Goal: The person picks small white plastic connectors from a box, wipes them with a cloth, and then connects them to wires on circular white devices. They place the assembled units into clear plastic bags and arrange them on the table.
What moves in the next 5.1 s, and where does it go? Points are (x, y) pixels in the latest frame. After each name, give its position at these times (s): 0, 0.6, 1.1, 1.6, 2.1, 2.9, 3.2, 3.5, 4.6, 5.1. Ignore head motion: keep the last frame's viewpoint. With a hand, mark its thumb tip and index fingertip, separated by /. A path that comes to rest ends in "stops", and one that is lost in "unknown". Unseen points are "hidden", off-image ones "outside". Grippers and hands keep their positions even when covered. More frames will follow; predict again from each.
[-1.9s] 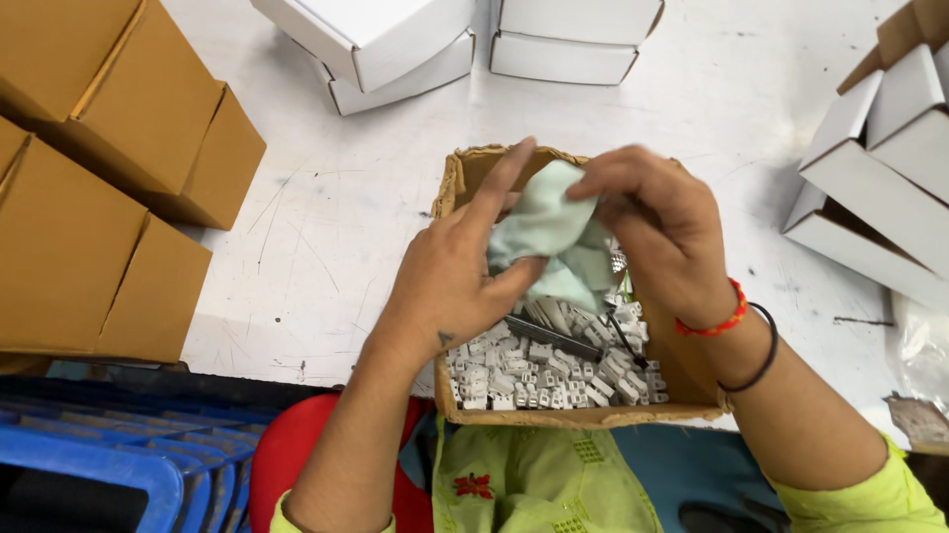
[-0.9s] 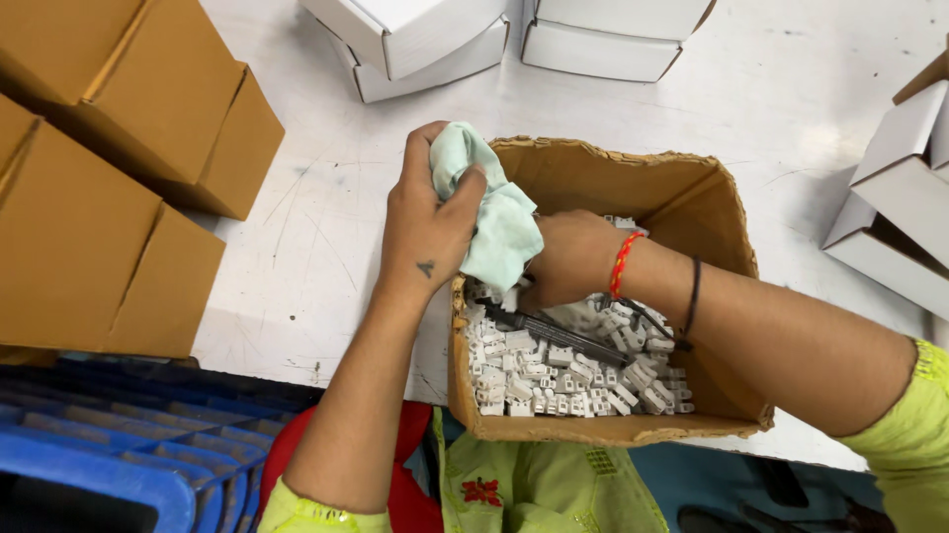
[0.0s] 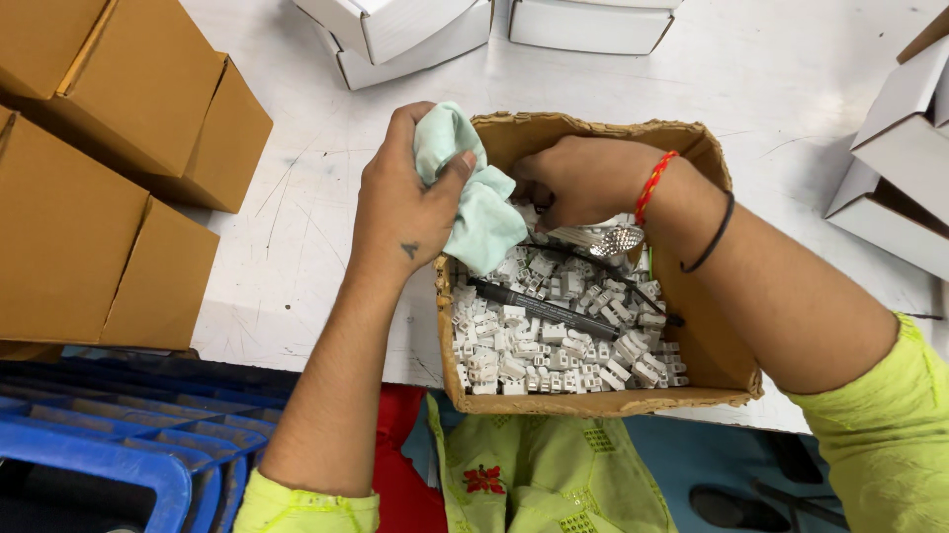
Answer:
shiny silver reflector cup: (615, 240) (615, 240) (615, 240) (615, 240) (602, 237) (583, 232) (586, 211) (578, 200) stops
right hand: (545, 231)/(522, 196) (556, 273)/(550, 263) (516, 262)/(509, 240) (521, 216)/(501, 191) (564, 257)/(606, 205) (576, 215)/(550, 207) (575, 194)/(554, 188) (573, 177)/(556, 176) (592, 190)/(564, 167) (584, 185)/(560, 158)

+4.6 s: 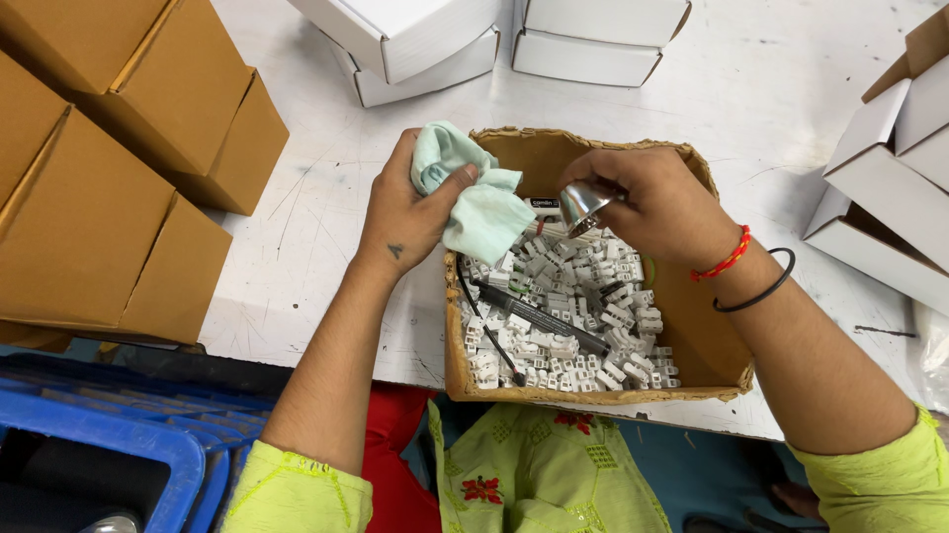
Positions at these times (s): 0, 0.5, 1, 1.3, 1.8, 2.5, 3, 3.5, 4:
shiny silver reflector cup: (586, 206) (582, 205) (573, 179) (564, 213) (559, 233) (559, 235) (576, 241) (566, 235) (580, 242)
right hand: (593, 202)/(568, 180) (585, 196)/(564, 171) (593, 167)/(573, 156) (579, 199)/(564, 165) (569, 220)/(563, 194) (574, 218)/(575, 207) (576, 221)/(576, 207) (583, 216)/(602, 205) (581, 229)/(596, 208)

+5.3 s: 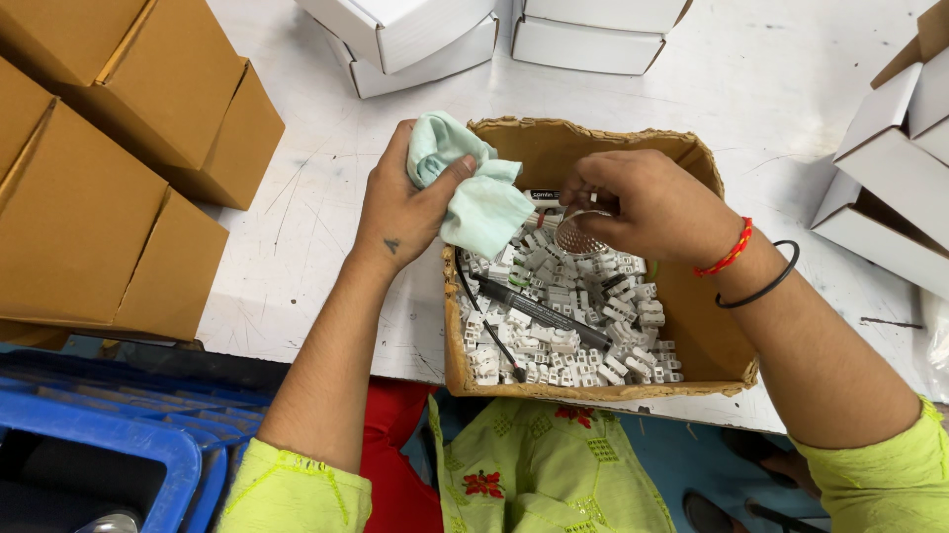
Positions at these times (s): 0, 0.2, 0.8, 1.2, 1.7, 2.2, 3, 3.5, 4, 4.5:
right hand: (580, 223)/(574, 201) (581, 225)/(573, 201) (581, 235)/(571, 203) stops

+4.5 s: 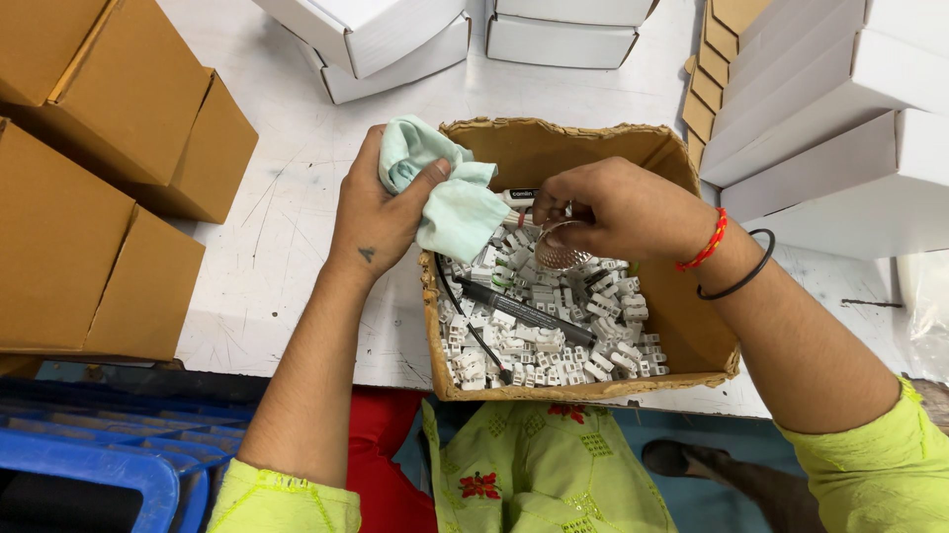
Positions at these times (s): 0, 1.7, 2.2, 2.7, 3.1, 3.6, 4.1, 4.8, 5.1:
shiny silver reflector cup: (560, 243) (547, 233) (537, 233) (539, 222) (535, 229) (553, 217) (558, 200) (552, 198) (562, 189)
right hand: (558, 237)/(543, 218) (542, 221)/(534, 208) (551, 220)/(541, 202) (559, 217)/(527, 194) (547, 212)/(540, 202) (555, 202)/(534, 191) (566, 189)/(538, 176) (557, 176)/(544, 168) (576, 180)/(545, 166)

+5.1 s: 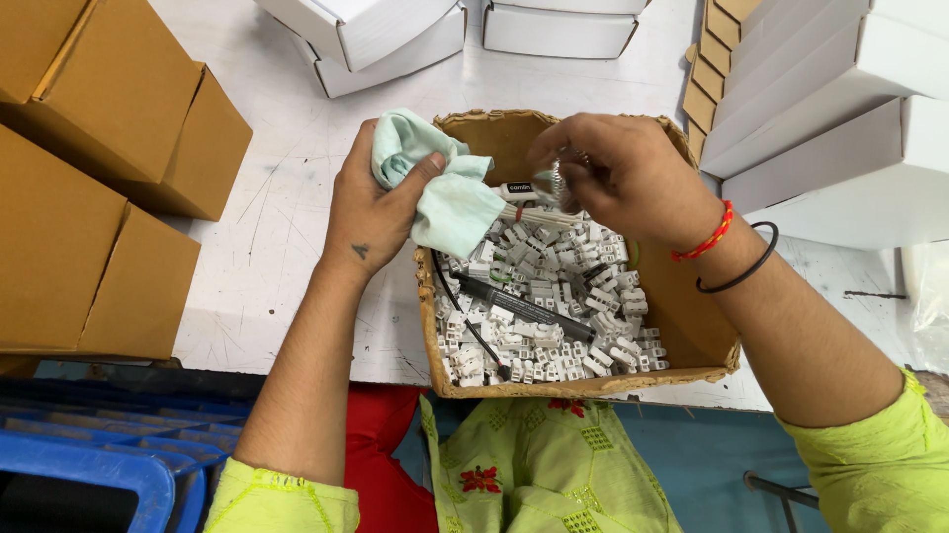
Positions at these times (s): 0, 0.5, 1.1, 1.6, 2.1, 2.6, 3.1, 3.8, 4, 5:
shiny silver reflector cup: (560, 181) (562, 204) (565, 220) (572, 267) (555, 218) (555, 216) (545, 216) (550, 201) (546, 185) (535, 200)
right hand: (574, 172)/(543, 157) (570, 194)/(551, 178) (567, 212)/(553, 199) (573, 289)/(567, 252) (541, 277)/(564, 214) (543, 274)/(565, 212) (537, 272)/(559, 212) (540, 258)/(571, 198) (536, 242)/(557, 173) (544, 253)/(562, 194)

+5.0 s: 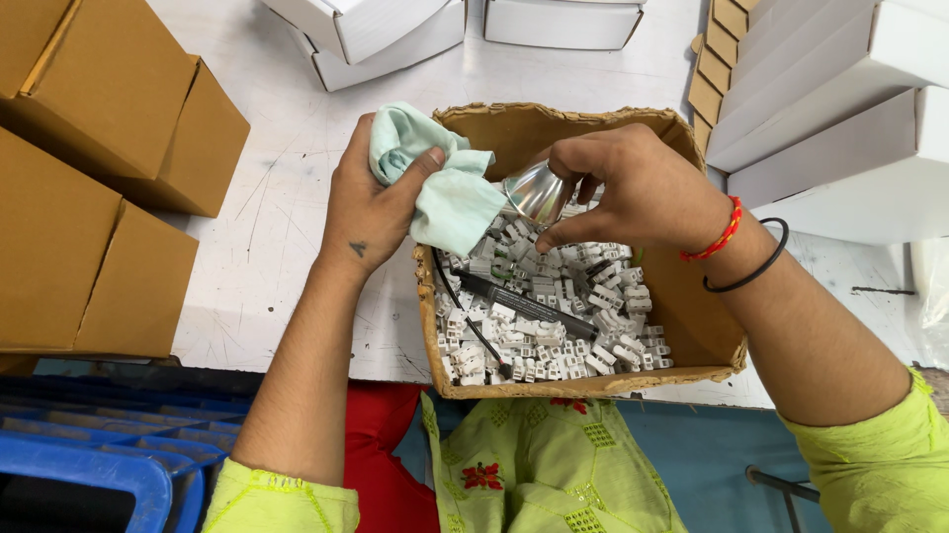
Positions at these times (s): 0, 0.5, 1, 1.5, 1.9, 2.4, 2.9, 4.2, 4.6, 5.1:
shiny silver reflector cup: (537, 192) (537, 192) (565, 216) (568, 223) (554, 227) (518, 177) (522, 178) (497, 237) stops
right hand: (546, 247)/(564, 186) (546, 255)/(567, 194) (543, 197)/(566, 183) (537, 202)/(567, 207) (535, 210)/(545, 208) (546, 206)/(531, 168) (540, 211)/(551, 193) (538, 264)/(506, 213) (544, 275)/(514, 230) (543, 281)/(513, 234)

